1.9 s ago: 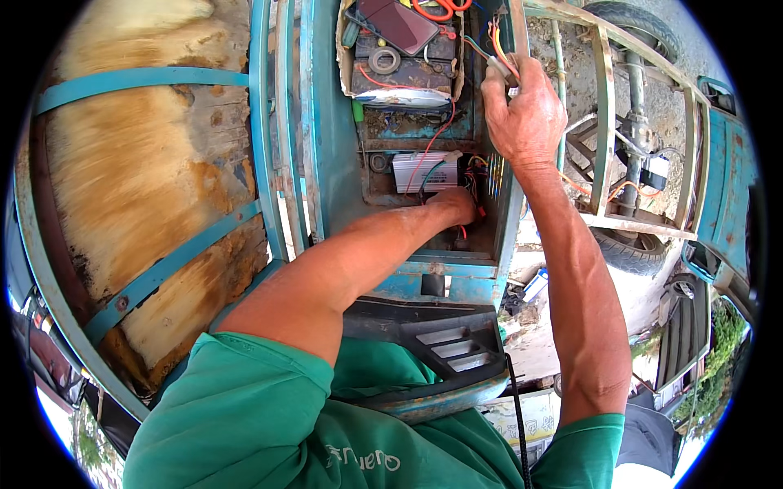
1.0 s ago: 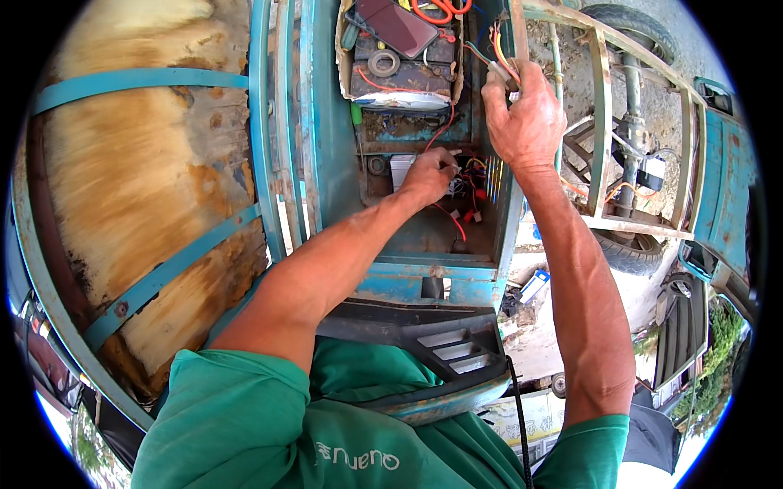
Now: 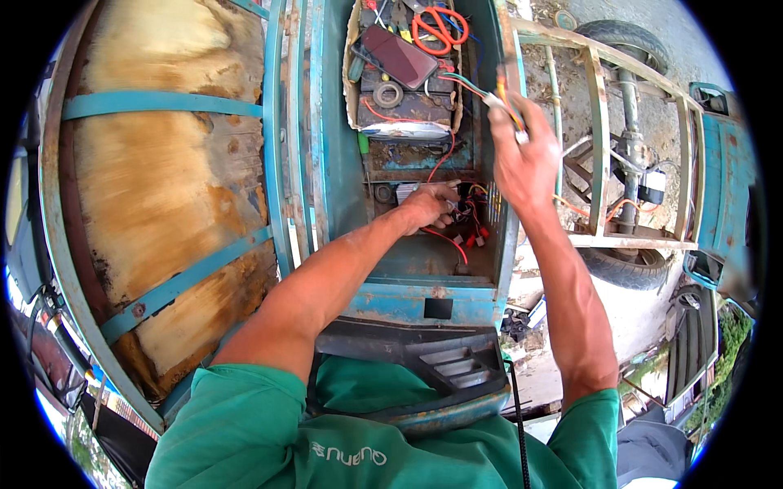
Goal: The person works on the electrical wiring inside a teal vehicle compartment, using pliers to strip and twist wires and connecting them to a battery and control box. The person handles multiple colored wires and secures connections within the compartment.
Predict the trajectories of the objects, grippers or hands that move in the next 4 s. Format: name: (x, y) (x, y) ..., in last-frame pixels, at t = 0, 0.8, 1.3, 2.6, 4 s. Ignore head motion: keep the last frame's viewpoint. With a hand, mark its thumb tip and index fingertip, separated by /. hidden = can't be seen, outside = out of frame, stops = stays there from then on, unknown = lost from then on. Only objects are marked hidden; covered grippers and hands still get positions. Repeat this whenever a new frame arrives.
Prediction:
bundle of colored wires with white connectors: (497, 103) (441, 184) (400, 228) (421, 77) (408, 100)
thin colored control box wires: (451, 205) (450, 209) (449, 212) (428, 204) (463, 217)
left hand: (449, 205)/(457, 201) (465, 207)/(460, 207) (444, 216)/(449, 209) (402, 84)/(406, 84) (455, 234)/(449, 228)
right hand: (499, 110)/(508, 96) (451, 187)/(437, 175) (406, 235)/(402, 219) (438, 94)/(441, 74) (426, 101)/(423, 88)

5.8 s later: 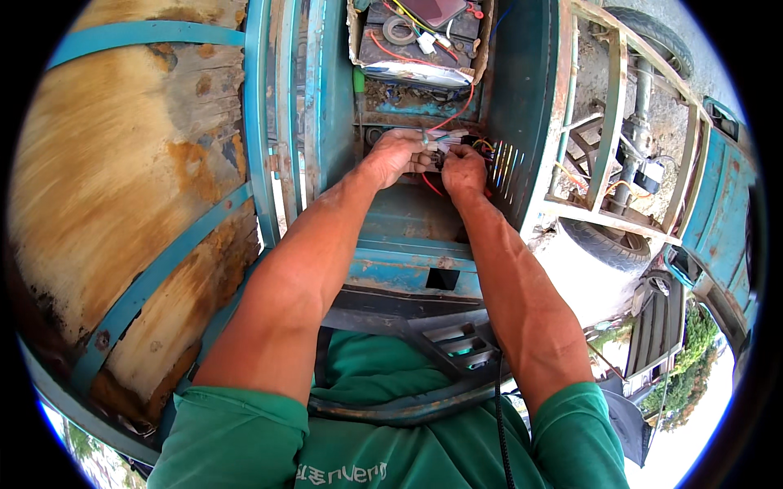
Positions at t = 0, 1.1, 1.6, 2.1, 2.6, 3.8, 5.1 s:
thin colored control box wires: (436, 149) (431, 151) (435, 149) (434, 147) (434, 143) (442, 118) (435, 112)
left hand: (425, 143)/(432, 141) (425, 148)/(426, 151) (435, 152)/(433, 150) (429, 144)/(429, 145) (440, 151)/(441, 146) (435, 115)/(430, 106) (430, 109)/(423, 113)
right hand: (450, 152)/(450, 151) (440, 157)/(438, 151) (442, 158)/(442, 152) (443, 155)/(445, 150) (444, 155)/(445, 146) (451, 130)/(448, 131) (439, 114)/(437, 116)

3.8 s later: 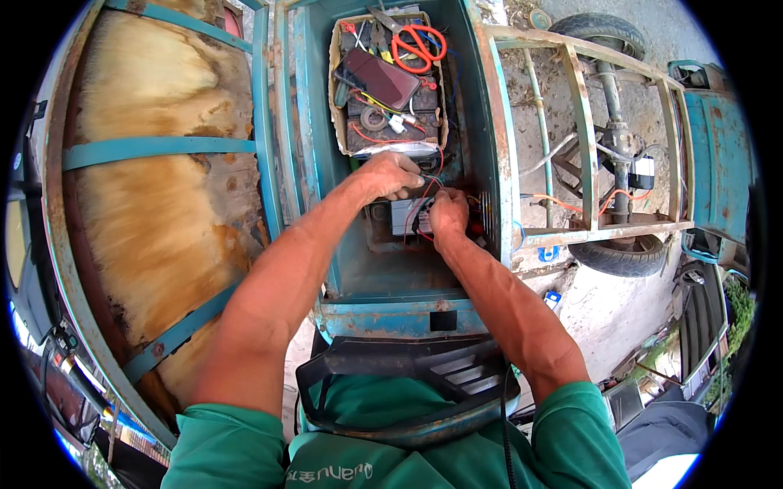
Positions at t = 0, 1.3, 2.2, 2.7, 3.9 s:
yellow-handled pliers: (383, 46) (383, 46) (383, 46) (383, 72) (358, 45)
dark red smartphone: (380, 77) (380, 77) (392, 84) (378, 103) (362, 76)
left hand: (420, 182)/(416, 175) (415, 178)/(411, 182) (388, 54)/(384, 46) (402, 65)/(381, 56) (379, 59)/(373, 57)
right hand: (440, 192)/(439, 193) (425, 180)/(426, 183) (412, 185)/(414, 188) (415, 186)/(417, 189) (416, 185)/(418, 182)

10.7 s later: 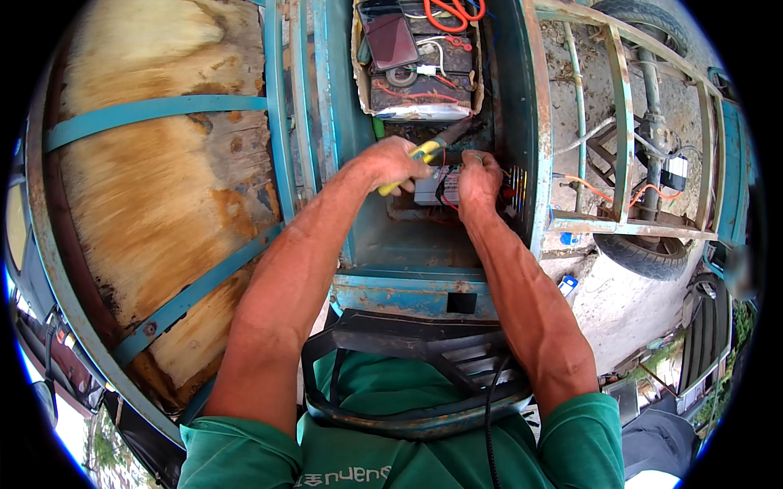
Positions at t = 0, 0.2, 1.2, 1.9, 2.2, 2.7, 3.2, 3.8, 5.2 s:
thin colored control box wires: (456, 154) (456, 152) (450, 153) (443, 165) (438, 159) hidden hidden hidden (454, 147)
left hand: (430, 174)/(422, 171) (425, 174)/(416, 171) (430, 168)/(429, 158) (434, 160)/(431, 150) (430, 159)/(430, 146) (425, 155)/(425, 144) (422, 155)/(420, 142) (421, 153)/(424, 138) (417, 167)/(429, 163)
right hand: (465, 153)/(462, 155) (465, 154)/(462, 155) (454, 153)/(451, 155) (441, 163)/(441, 172) (432, 158)/(437, 170) (423, 151)/(429, 162) (420, 149)/(426, 158) (427, 154)/(436, 163) (460, 143)/(459, 142)

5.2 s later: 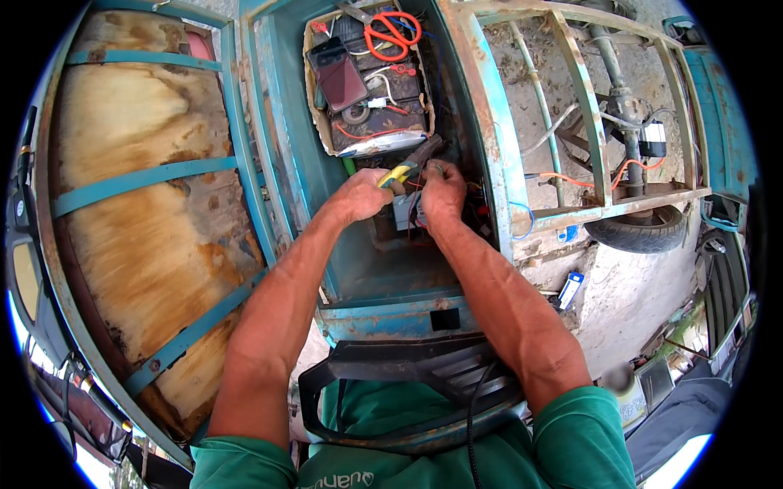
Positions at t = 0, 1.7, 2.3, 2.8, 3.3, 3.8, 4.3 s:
yellow-handled pliers: (404, 167) (403, 175) (406, 173) (403, 162) (408, 158) (407, 150) (412, 148)
left hand: (388, 197)/(400, 192) (383, 192)/(386, 185) (397, 198)/(396, 198) (389, 194)/(394, 192) (408, 192)/(405, 184) (409, 172)/(401, 167) (412, 173)/(404, 167)
right hand: (428, 166)/(427, 165) (432, 168)/(431, 168) (433, 164)/(432, 165) (435, 166)/(432, 168) (432, 169)/(431, 169) (427, 177)/(429, 179) (427, 177)/(432, 181)

